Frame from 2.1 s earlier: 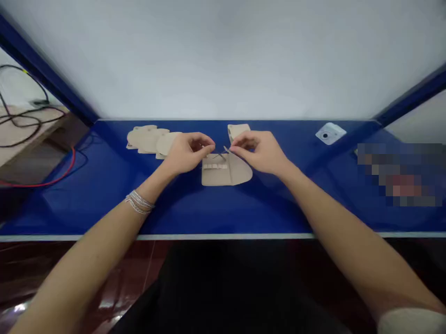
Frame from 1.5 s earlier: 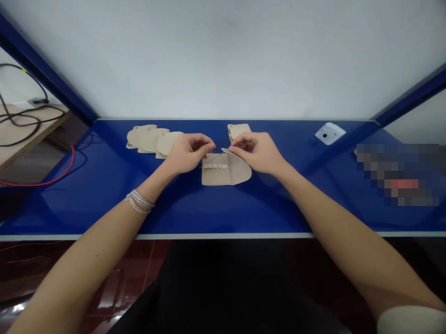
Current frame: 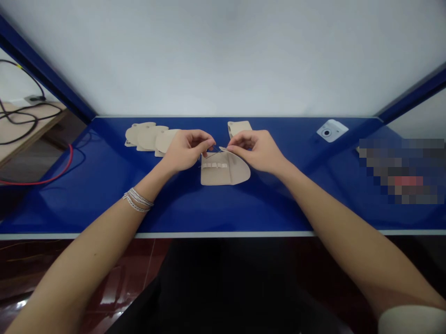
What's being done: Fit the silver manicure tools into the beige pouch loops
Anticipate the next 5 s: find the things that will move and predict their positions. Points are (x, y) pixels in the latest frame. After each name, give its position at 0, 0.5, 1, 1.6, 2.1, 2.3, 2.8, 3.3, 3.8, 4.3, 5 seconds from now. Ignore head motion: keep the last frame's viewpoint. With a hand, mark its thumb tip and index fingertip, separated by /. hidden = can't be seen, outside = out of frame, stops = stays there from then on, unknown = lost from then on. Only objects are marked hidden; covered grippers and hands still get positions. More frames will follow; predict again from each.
beige manicure pouch with loops: (228, 169) (228, 170) (228, 169) (228, 168) (227, 168) (227, 168) (221, 174) (222, 173) (228, 176) (233, 178) (233, 177)
thin silver pick: (215, 155) (214, 155) (214, 155) (221, 145) (234, 137) (233, 137) (221, 151) (227, 142) (236, 148) (234, 158) (229, 161)
flat silver nail file: hidden hidden hidden (219, 157) (219, 155) (219, 154) (221, 158) (223, 161) (225, 162) (225, 167) (222, 166)
left hand: (216, 142)/(214, 146) (215, 142)/(213, 145) (215, 142)/(214, 146) (216, 144)/(213, 147) (214, 147)/(211, 146) (211, 149)/(211, 145) (213, 159)/(216, 155) (219, 152)/(216, 155) (218, 157)/(219, 155) (220, 171)/(219, 161) (217, 170)/(213, 165)
right hand: (228, 150)/(229, 149) (229, 151)/(229, 153) (228, 152)/(228, 153) (232, 141)/(235, 144) (240, 125)/(246, 128) (243, 124)/(246, 128) (227, 137)/(235, 141) (238, 128)/(246, 132) (240, 141)/(243, 140) (230, 148)/(238, 148) (228, 143)/(236, 146)

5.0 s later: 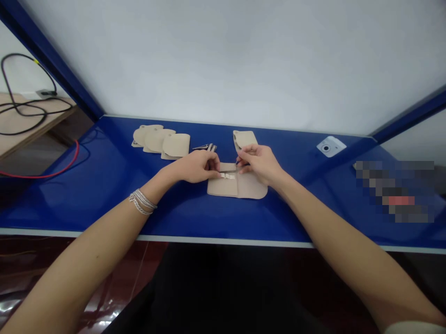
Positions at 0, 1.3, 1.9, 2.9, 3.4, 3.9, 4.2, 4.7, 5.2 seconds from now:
thin silver pick: (236, 169) (233, 182) stops
flat silver nail file: (227, 173) (223, 166) (224, 161) (228, 169) (233, 159) (231, 162) (229, 164) (227, 168) (227, 169)
left hand: (222, 176)/(218, 171) (217, 171)/(218, 166) (216, 167)/(217, 162) (231, 158)/(221, 153) (231, 175)/(223, 163) (233, 177)/(225, 163) (229, 177)/(225, 163) (224, 176)/(224, 164) (225, 177)/(225, 164)
right hand: (234, 151)/(241, 154) (230, 167)/(232, 163) (228, 172)/(232, 160) (229, 165)/(226, 151) (235, 158)/(234, 148) (232, 159)/(230, 150) (231, 161)/(228, 152) (230, 164)/(227, 155) (230, 165)/(226, 156)

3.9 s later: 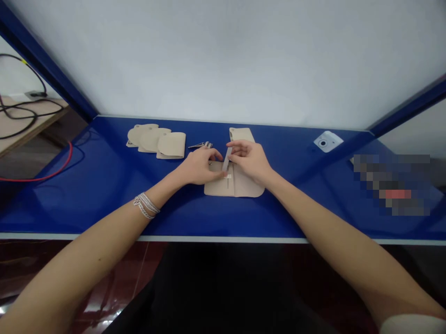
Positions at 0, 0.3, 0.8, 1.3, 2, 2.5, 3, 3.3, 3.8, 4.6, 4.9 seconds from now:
beige manicure pouch with loops: (233, 182) (231, 185) (230, 185) (230, 186) (230, 190) (229, 190) (229, 190) (229, 189) (232, 190) stops
flat silver nail file: (227, 160) (225, 162) (224, 166) (224, 167) (219, 185) (218, 186) (218, 186) (219, 184) (221, 182) (226, 181) (219, 189)
left hand: (229, 175)/(221, 161) (226, 175)/(221, 161) (221, 175)/(221, 162) (222, 175)/(222, 162) (223, 177)/(220, 162) (223, 180)/(221, 162) (221, 179)/(221, 164) (222, 179)/(219, 162) (223, 177)/(221, 168) (229, 170)/(225, 156) (208, 153)/(201, 148)
right hand: (229, 157)/(226, 147) (228, 159)/(225, 149) (227, 162)/(223, 153) (226, 163)/(223, 154) (225, 175)/(222, 170) (225, 175)/(222, 172) (223, 177)/(221, 172) (227, 177)/(225, 166) (223, 181)/(228, 168) (228, 179)/(223, 164) (228, 179)/(222, 168)

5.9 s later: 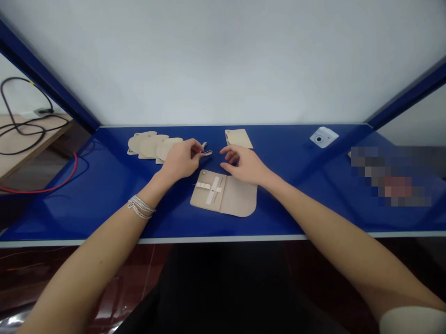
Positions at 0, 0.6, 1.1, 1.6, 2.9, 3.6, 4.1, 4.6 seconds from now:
beige manicure pouch with loops: (224, 194) (224, 194) (225, 188) (227, 183) (227, 183) (224, 187) stops
small silver nail clipper: (206, 154) (220, 160) (223, 150) (223, 146) (222, 165) (215, 170) stops
left hand: (203, 155)/(202, 152) (212, 174)/(203, 164) (215, 163)/(211, 162) (219, 175)/(214, 153) (219, 167)/(219, 163) (217, 166)/(218, 164) (218, 168)/(219, 165) (219, 170)/(219, 164)
right hand: (222, 165)/(221, 155) (224, 158)/(225, 163) (225, 143)/(224, 157) (222, 147)/(225, 155) (227, 163)/(227, 165) (224, 162)/(222, 166) (222, 167)/(218, 170) (222, 166)/(220, 166)

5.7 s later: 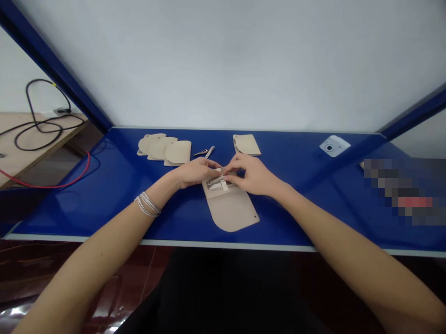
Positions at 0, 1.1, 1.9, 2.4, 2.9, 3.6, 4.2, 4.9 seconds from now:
beige manicure pouch with loops: (229, 198) (229, 197) (231, 194) (228, 170) (227, 168) (232, 170) (232, 175) (232, 178)
left hand: (227, 175)/(228, 175) (228, 175)/(229, 174) (225, 172)/(227, 171) (213, 159)/(213, 154) (210, 160)/(210, 154) (218, 164)/(224, 156) (220, 163)/(222, 166) (206, 158)/(203, 149)
right hand: (226, 177)/(223, 177) (229, 171)/(224, 172) (234, 162)/(230, 158) (236, 160)/(233, 157) (235, 165)/(231, 161) (236, 166)/(232, 158) (234, 165)/(232, 161) (234, 169)/(230, 162)

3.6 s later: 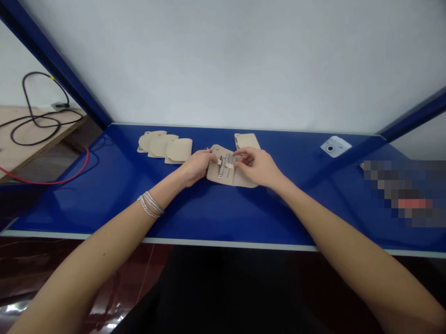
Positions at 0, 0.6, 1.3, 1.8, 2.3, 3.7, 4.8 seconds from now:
silver nail clipper with raised lever: (209, 150) (209, 150) (207, 150) (213, 151) (215, 146) (228, 153) (228, 152)
left hand: (220, 163)/(225, 155) (222, 161)/(224, 165) (207, 156)/(205, 147) (214, 151)/(212, 148) (212, 149)/(212, 146) (230, 157)/(223, 157) (222, 154)/(218, 158)
right hand: (238, 165)/(234, 156) (236, 164)/(233, 159) (236, 168)/(231, 161) (237, 167)/(231, 161) (238, 168)/(231, 161) (232, 164)/(230, 168) (242, 155)/(241, 160)

